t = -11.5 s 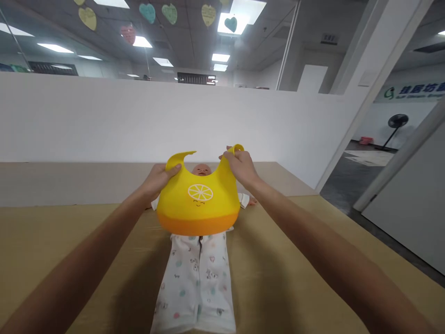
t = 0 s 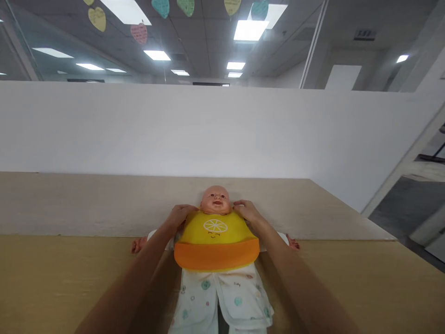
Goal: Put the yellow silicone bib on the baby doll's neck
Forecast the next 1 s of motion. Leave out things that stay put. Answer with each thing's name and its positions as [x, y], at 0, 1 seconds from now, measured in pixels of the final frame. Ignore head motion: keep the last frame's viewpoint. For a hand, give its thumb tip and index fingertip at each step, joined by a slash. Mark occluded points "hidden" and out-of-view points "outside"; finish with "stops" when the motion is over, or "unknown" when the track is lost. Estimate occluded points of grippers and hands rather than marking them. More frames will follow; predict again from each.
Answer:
left hand: [199, 209]/[200, 214] [190, 222]/[192, 217]
right hand: [233, 210]/[230, 208] [247, 221]/[244, 214]

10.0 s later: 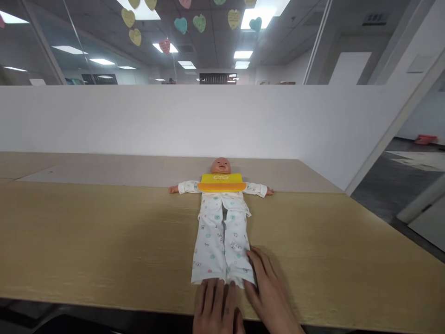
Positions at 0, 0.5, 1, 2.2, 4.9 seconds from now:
yellow silicone bib: [222, 183] [222, 183] [222, 183] [225, 216] [220, 292]
baby doll in white pajamas: [222, 204] [222, 204] [222, 204] [225, 193] [221, 244]
left hand: [232, 312]/[235, 287] [200, 223]/[204, 217] [205, 168]/[204, 170] [211, 183]/[216, 177] [214, 236]/[219, 218]
right hand: [253, 278]/[245, 253] [261, 227]/[256, 222] [240, 171]/[240, 172] [242, 184]/[237, 182] [297, 288]/[283, 272]

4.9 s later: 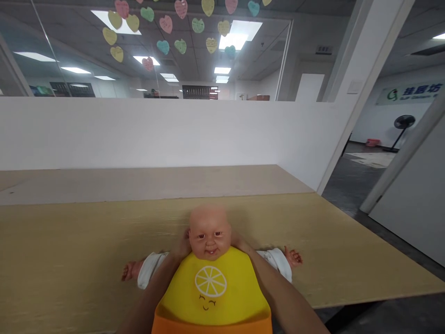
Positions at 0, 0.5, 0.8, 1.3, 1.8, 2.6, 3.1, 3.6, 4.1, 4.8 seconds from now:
yellow silicone bib: [211, 295] [211, 295] [210, 293] [209, 295] [207, 295] [207, 294] [207, 293] [209, 291] [210, 295] [255, 269]
left hand: [203, 242]/[207, 224] [206, 239]/[204, 234] [204, 235]/[205, 235] [193, 229]/[196, 222] [192, 235]/[198, 225] [194, 237]/[202, 232] [191, 230]/[193, 224] [197, 237]/[201, 226] [195, 255]/[204, 239] [155, 270]/[157, 268]

